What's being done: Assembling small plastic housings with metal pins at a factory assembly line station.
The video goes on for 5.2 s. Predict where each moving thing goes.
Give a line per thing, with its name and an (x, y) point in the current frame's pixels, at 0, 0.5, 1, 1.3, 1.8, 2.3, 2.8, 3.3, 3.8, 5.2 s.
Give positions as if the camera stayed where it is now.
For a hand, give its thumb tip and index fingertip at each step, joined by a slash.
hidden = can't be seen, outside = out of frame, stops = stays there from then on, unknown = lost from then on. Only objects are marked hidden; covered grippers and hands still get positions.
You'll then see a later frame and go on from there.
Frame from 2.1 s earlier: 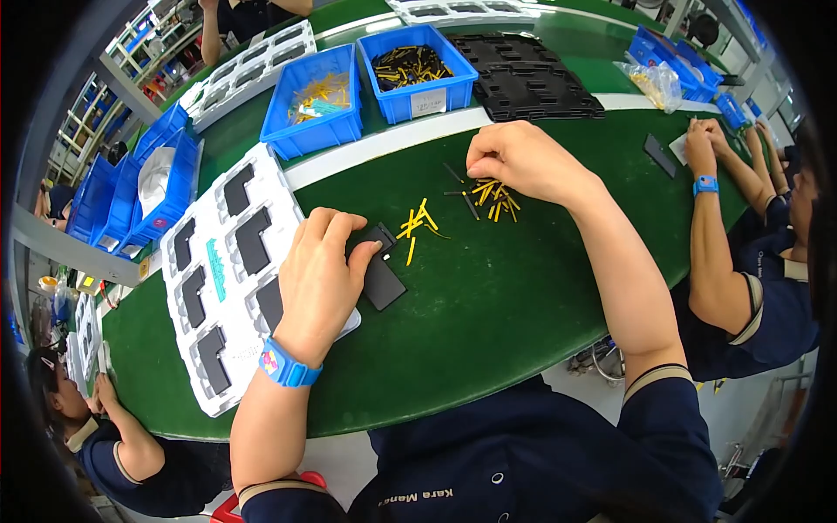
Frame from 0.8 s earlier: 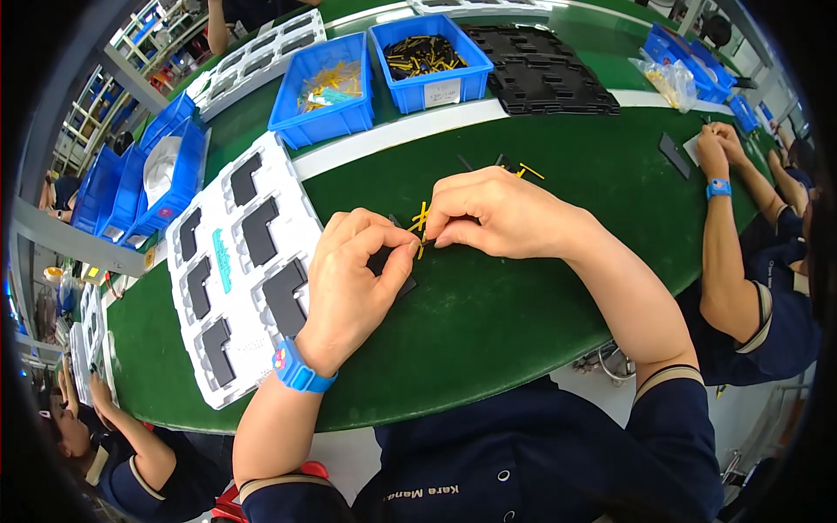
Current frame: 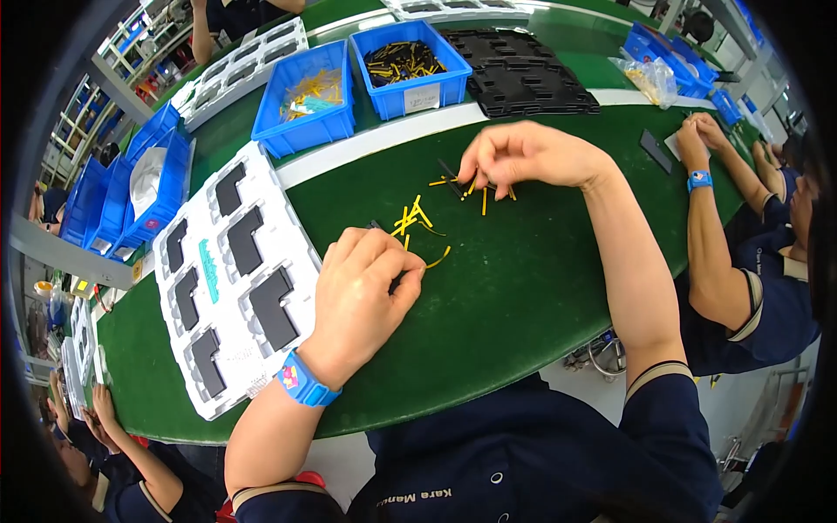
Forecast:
thin black adhesive strip: (455, 180) (458, 151) stops
thin black adhesive strip: hidden hidden (471, 191) (449, 187) (423, 247) (455, 153) stops
thin black adhesive strip: hidden hidden hidden hidden hidden hidden (446, 191) (435, 179) (409, 233) (458, 162)
yellow backing strip: (439, 259) (446, 278) stops
left hand: (408, 269)/(407, 267) (420, 273)/(421, 267) (419, 273)/(419, 266) (409, 264)/(410, 256) (409, 257)/(407, 256) (399, 265)/(401, 265) (403, 266)/(402, 264) (393, 255)/(393, 254) (400, 250)/(398, 241) (398, 249)/(395, 250)
right hand: (487, 176)/(487, 177) (463, 145)/(459, 142) (477, 190)/(484, 182) (458, 189)/(457, 184) (434, 246)/(439, 238) (463, 156)/(467, 150) (462, 182)/(466, 178) (443, 183)/(428, 177) (430, 229)/(427, 223) (497, 180)/(502, 175)

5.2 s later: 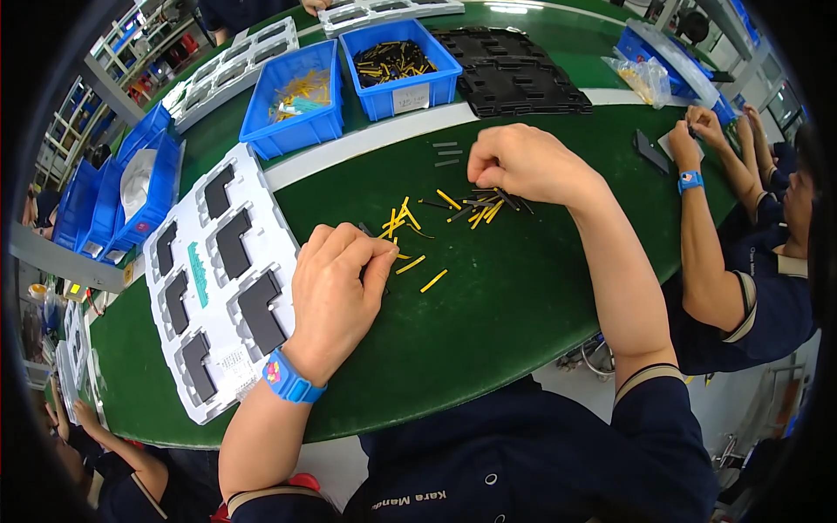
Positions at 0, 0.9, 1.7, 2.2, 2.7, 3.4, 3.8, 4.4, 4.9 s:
thin black adhesive strip: (475, 186) (413, 243) (444, 171) hidden hidden hidden (446, 172) stops
thin black adhesive strip: hidden hidden (441, 223) (426, 227) (417, 246) (401, 244) (444, 144) hidden hidden
left hand: (385, 252)/(382, 253) (396, 256)/(393, 249) (385, 257)/(383, 258) (391, 255)/(392, 248) (403, 254)/(402, 244) (389, 251)/(386, 252) (392, 257)/(390, 258) (369, 241)/(363, 239) (396, 252)/(394, 247)
right hand: (486, 181)/(491, 176) (425, 248)/(428, 235) (459, 165)/(456, 160) (435, 223)/(436, 216) (427, 243)/(432, 232) (413, 245)/(414, 233) (446, 150)/(446, 151) (423, 258)/(423, 249) (429, 225)/(433, 218)

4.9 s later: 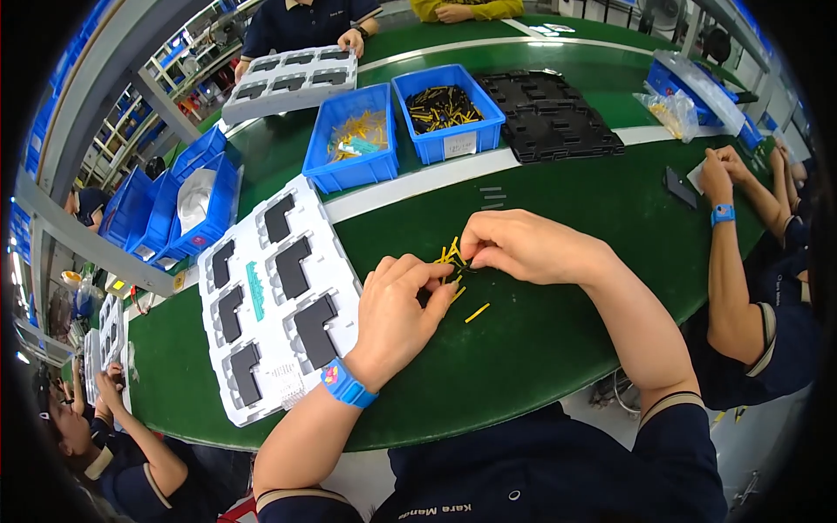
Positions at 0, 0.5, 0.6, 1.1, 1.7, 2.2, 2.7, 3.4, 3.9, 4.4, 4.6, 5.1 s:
thin black adhesive strip: (462, 263) (454, 279) (444, 279) (503, 174) (491, 184) stops
black strip with yellow backing: hidden hidden hidden hidden hidden (516, 232) (507, 208) (461, 285) (448, 282) (446, 288) (442, 288) hidden
left hand: (445, 286)/(443, 281) (440, 287)/(439, 287) (436, 288)/(435, 288) (440, 288)/(439, 289) (439, 287)/(436, 287) (434, 286)/(434, 283) (440, 288)/(439, 285) (450, 293)/(449, 289) (433, 291)/(431, 291) (433, 291)/(431, 293) (422, 287)/(419, 288) (448, 298)/(444, 299)
right hand: (476, 263)/(479, 257) (468, 284)/(464, 273) (465, 288)/(461, 277) (506, 175)/(505, 168) (509, 181)/(506, 174) (526, 232)/(527, 225) (515, 222)/(501, 212) (471, 285)/(470, 275) (466, 278)/(468, 274) (463, 286)/(461, 278) (459, 281)/(458, 276) (579, 115)/(568, 109)

